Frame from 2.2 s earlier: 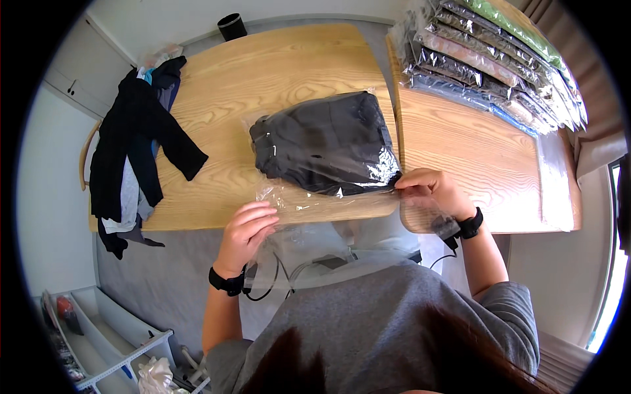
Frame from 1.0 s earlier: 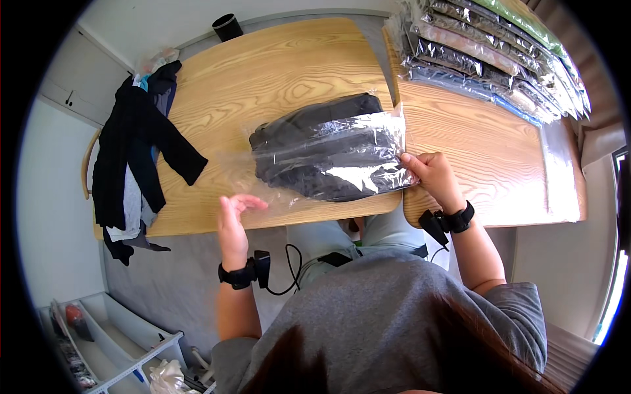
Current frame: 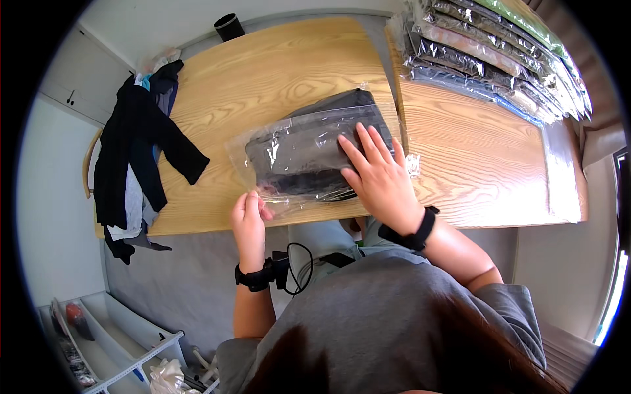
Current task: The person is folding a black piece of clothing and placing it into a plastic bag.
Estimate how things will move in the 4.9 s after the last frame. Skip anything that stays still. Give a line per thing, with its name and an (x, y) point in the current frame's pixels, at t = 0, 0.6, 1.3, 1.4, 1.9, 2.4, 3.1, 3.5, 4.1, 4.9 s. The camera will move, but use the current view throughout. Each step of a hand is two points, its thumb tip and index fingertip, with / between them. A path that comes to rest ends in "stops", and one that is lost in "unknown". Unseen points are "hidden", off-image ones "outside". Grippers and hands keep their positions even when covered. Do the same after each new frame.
black garment in clear plastic bag: (323, 149) (313, 147) (312, 149) (314, 148) (324, 146) (318, 147) (328, 160) (326, 164) (323, 164) (313, 160)
left hand: (252, 192)/(261, 205) (318, 183)/(316, 138) (322, 188)/(317, 145) unknown
right hand: (348, 171)/(347, 138) (335, 160)/(328, 126) (335, 167)/(328, 135) unknown

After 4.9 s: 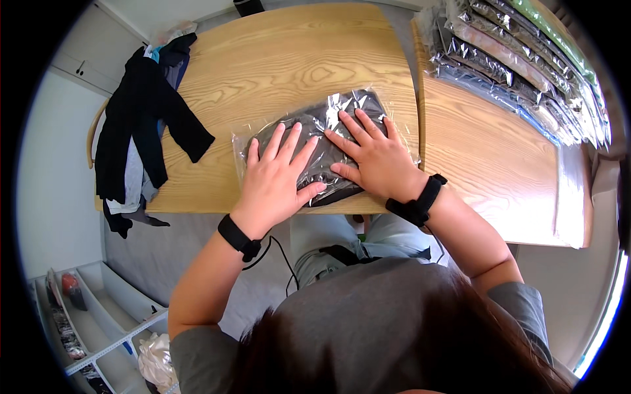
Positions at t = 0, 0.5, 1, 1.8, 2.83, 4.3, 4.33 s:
left hand: (318, 185)/(312, 140) (320, 190)/(314, 145) (321, 186)/(314, 141) (312, 196)/(316, 160) (278, 196)/(286, 168) (257, 158)/(263, 176) (255, 158)/(261, 174)
right hand: (335, 167)/(331, 131) (335, 171)/(332, 137) (335, 170)/(331, 133) (330, 172)/(328, 138) (394, 138)/(393, 117) (390, 142)/(401, 126) (390, 148)/(401, 125)

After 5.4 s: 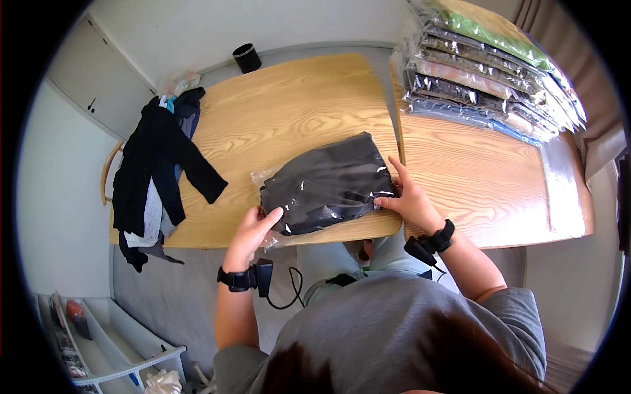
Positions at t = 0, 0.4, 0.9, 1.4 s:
black garment in clear plastic bag: (327, 185) (337, 168) (337, 173) (359, 100)
left hand: (278, 205)/(276, 211) (281, 193)/(291, 190) (285, 202)/(284, 193) (262, 208)/(279, 180)
right hand: (379, 200)/(394, 160) (387, 173)/(377, 177) (362, 178)/(351, 175) (415, 113)/(402, 97)

